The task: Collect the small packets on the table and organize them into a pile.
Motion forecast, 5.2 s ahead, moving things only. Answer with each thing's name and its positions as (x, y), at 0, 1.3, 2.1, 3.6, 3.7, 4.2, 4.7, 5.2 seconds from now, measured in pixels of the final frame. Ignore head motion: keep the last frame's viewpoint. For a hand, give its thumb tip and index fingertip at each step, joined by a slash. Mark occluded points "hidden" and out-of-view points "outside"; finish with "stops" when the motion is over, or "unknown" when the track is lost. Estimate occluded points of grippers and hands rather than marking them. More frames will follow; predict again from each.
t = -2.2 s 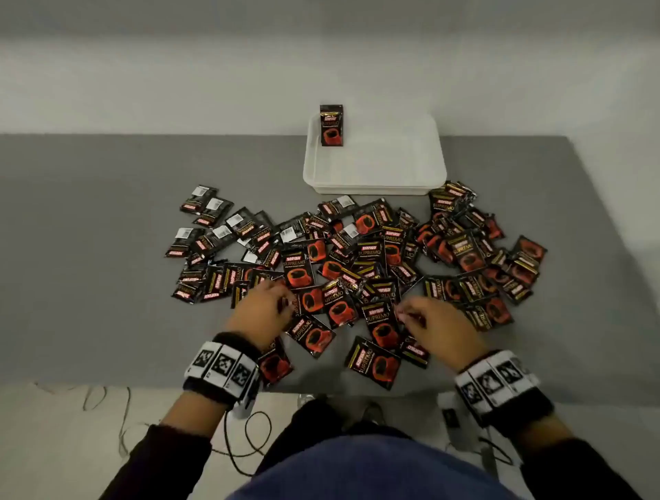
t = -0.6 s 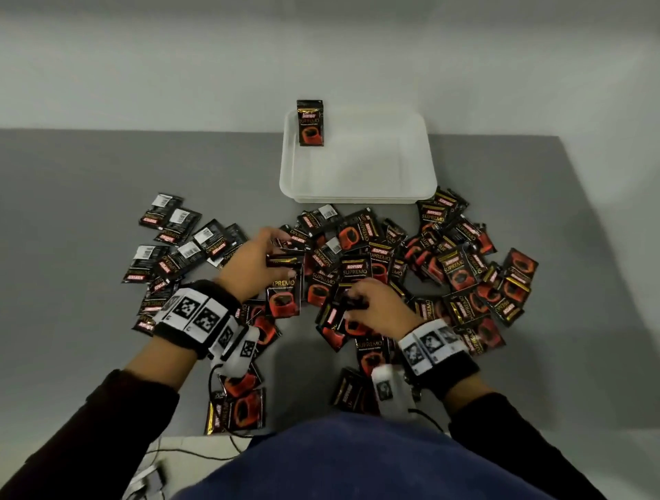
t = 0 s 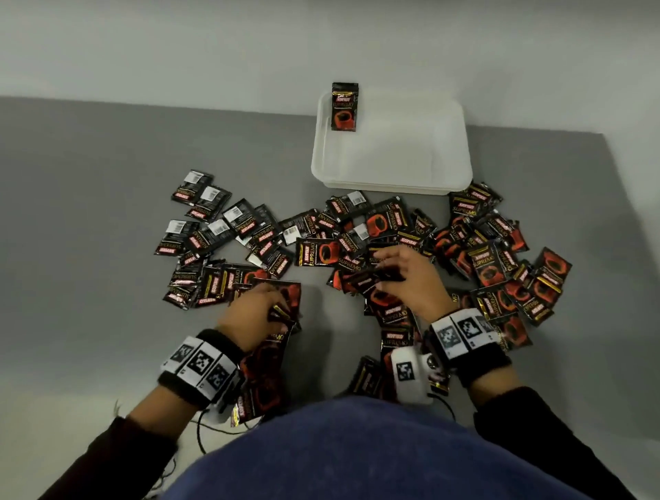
stack of black and red coffee packets: (375, 287) (369, 272) (276, 295) (321, 306) (331, 298) (338, 280) (301, 276) (303, 283)
small bunch of black and red coffee packets: (282, 318) (281, 328) (219, 349) (257, 309) (264, 307) (260, 304) hidden hidden
left hand: (286, 328)/(290, 311) (273, 324)/(290, 307) (220, 343)/(216, 331) (255, 301)/(245, 276) (260, 299)/(254, 270) (255, 302)/(247, 270) (292, 294)/(294, 275) (306, 297)/(274, 260)
right hand: (376, 288)/(374, 257) (369, 273)/(368, 249) (273, 292)/(271, 277) (321, 308)/(324, 291) (330, 298)/(337, 280) (335, 280)/(337, 260) (315, 269)/(309, 255) (311, 301)/(319, 263)

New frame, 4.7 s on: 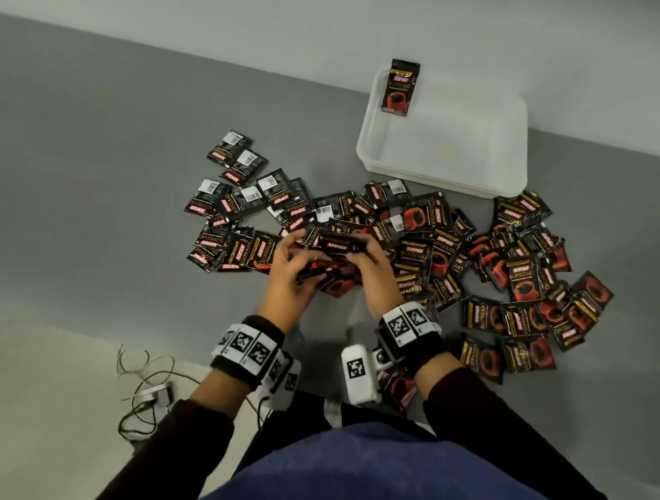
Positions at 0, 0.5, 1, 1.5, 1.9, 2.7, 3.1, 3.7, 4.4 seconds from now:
stack of black and red coffee packets: (332, 258) (331, 265) (328, 279) (332, 262) (321, 272) (330, 262) (328, 262) (328, 267) (327, 269)
left hand: (319, 275)/(325, 256) (333, 280)/(306, 237) (329, 296)/(317, 255) (321, 282)/(311, 237) (322, 291)/(305, 243) (326, 283)/(292, 233) (328, 287)/(301, 240) (323, 283)/(303, 230) (325, 290)/(315, 246)
right hand: (347, 253)/(345, 238) (336, 285)/(350, 248) (336, 296)/(335, 260) (333, 282)/(336, 253) (340, 281)/(330, 258) (336, 278)/(340, 244) (337, 280)/(337, 244) (320, 294)/(329, 252) (329, 286)/(327, 258)

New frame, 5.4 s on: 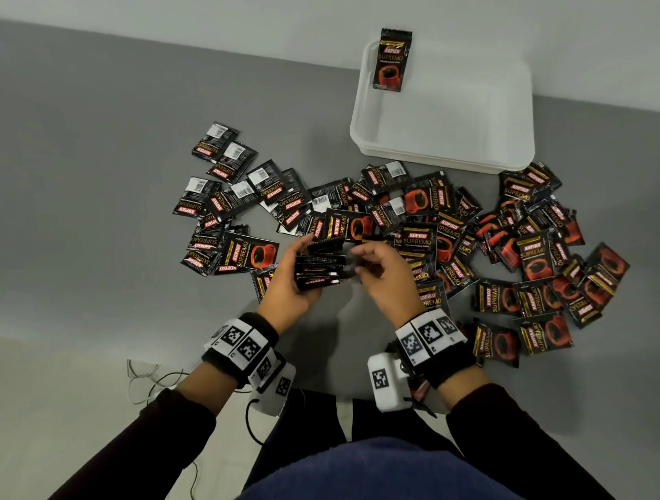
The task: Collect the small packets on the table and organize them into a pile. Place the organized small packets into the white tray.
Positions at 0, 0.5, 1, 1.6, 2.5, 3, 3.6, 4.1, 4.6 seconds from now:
stack of black and red coffee packets: (323, 264) (321, 258) (323, 261) (322, 265) (328, 271) (335, 268) (336, 267) (335, 256) (412, 115)
left hand: (325, 286)/(315, 237) (325, 281)/(317, 235) (326, 280)/(326, 246) (320, 280)/(323, 244) (325, 297)/(324, 249) (331, 291)/(326, 250) (331, 294)/(321, 249) (330, 273)/(331, 246) (398, 133)/(416, 125)
right hand: (357, 271)/(350, 251) (366, 255)/(363, 250) (360, 299)/(363, 292) (343, 289)/(338, 277) (329, 288)/(342, 279) (340, 290)/(360, 259) (337, 288)/(345, 243) (335, 272)/(345, 233) (415, 131)/(411, 106)

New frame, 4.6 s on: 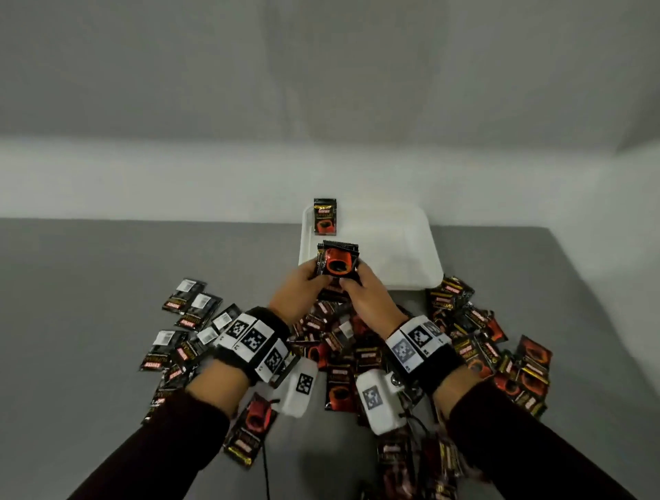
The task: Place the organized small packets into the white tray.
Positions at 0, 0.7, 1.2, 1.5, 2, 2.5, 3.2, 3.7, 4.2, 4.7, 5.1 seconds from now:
stack of black and red coffee packets: hidden hidden hidden hidden (313, 352) (301, 349) (340, 388) (338, 395) (337, 384) (395, 416) (422, 389)
small bunch of black and red coffee packets: hidden hidden hidden hidden (257, 414) (247, 438) (217, 407) (218, 413) (219, 396) (323, 383) (379, 431)
left hand: (329, 276)/(340, 271) (332, 254)/(332, 265) (326, 258)/(325, 261) (312, 248)/(315, 241) (257, 436)/(256, 415) (228, 458)/(245, 434) (202, 399)/(198, 389) (205, 405)/(205, 392) (205, 390)/(205, 363) (313, 371)/(313, 351) (371, 415)/(370, 399)
right hand: (341, 275)/(336, 256) (341, 255)/(343, 267) (335, 257)/(349, 262) (346, 251)/(357, 249) (306, 362)/(303, 345) (306, 350)/(296, 339) (336, 378)/(347, 355) (339, 397)/(352, 363) (343, 379)/(344, 356) (394, 417)/(404, 401) (422, 380)/(428, 366)

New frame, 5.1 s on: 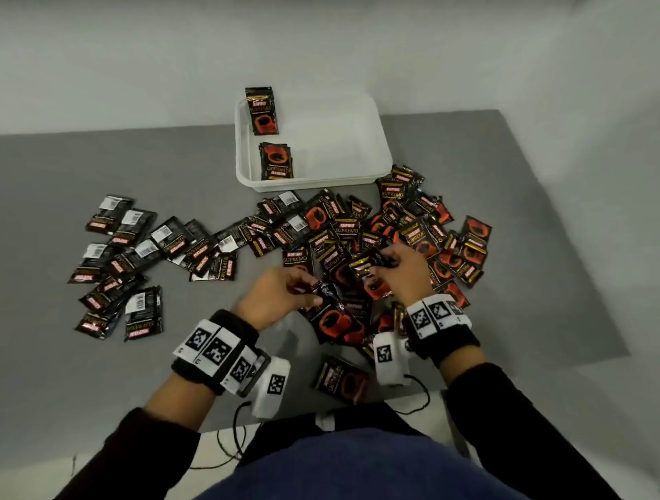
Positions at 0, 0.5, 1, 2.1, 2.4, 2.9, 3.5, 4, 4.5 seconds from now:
stack of black and red coffee packets: (372, 274) (425, 299) (409, 315) (402, 323) (390, 330) (353, 291) (274, 311) (262, 309) (262, 309)
small bunch of black and red coffee packets: (330, 312) (353, 323) (350, 307) (343, 377) (328, 352) (337, 376) hidden hidden hidden
left hand: (321, 300)/(320, 287) (347, 310)/(355, 297) (338, 298)/(341, 278) (331, 371)/(326, 354) (311, 360)/(300, 335) (322, 369)/(331, 362) (267, 318)/(269, 302) (264, 319)/(238, 289) (264, 332)/(249, 284)
right hand: (372, 266)/(378, 254) (425, 295)/(419, 274) (408, 315)/(400, 298) (409, 320)/(389, 320) (390, 328)/(361, 324) (353, 287)/(341, 267) (280, 326)/(268, 294) (272, 314)/(271, 293) (263, 332)/(263, 286)

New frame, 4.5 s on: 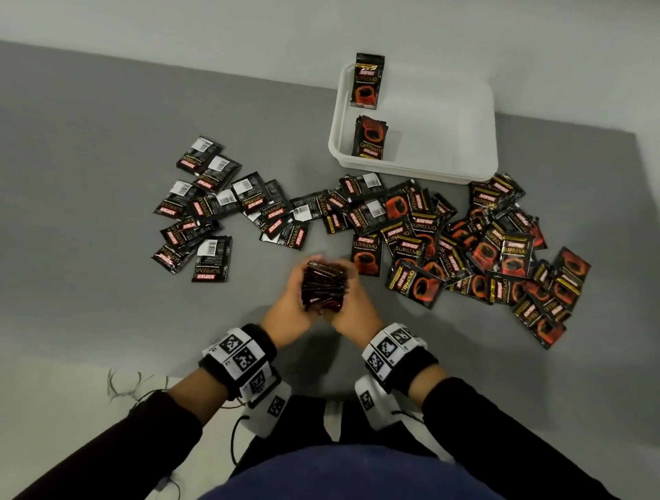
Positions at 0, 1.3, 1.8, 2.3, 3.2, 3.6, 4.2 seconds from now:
stack of black and red coffee packets: (324, 287) (327, 282) (413, 141) (421, 123) (410, 143) stops
left hand: (322, 310)/(319, 259) (315, 302)/(313, 264) (391, 163)/(417, 146) (414, 125)/(407, 137) (405, 147)/(394, 153) stops
right hand: (318, 309)/(328, 264) (325, 303)/(336, 264) (399, 173)/(416, 136) (422, 125)/(424, 141) (414, 151)/(434, 152) (413, 151)/(418, 164) (407, 158)/(415, 165)

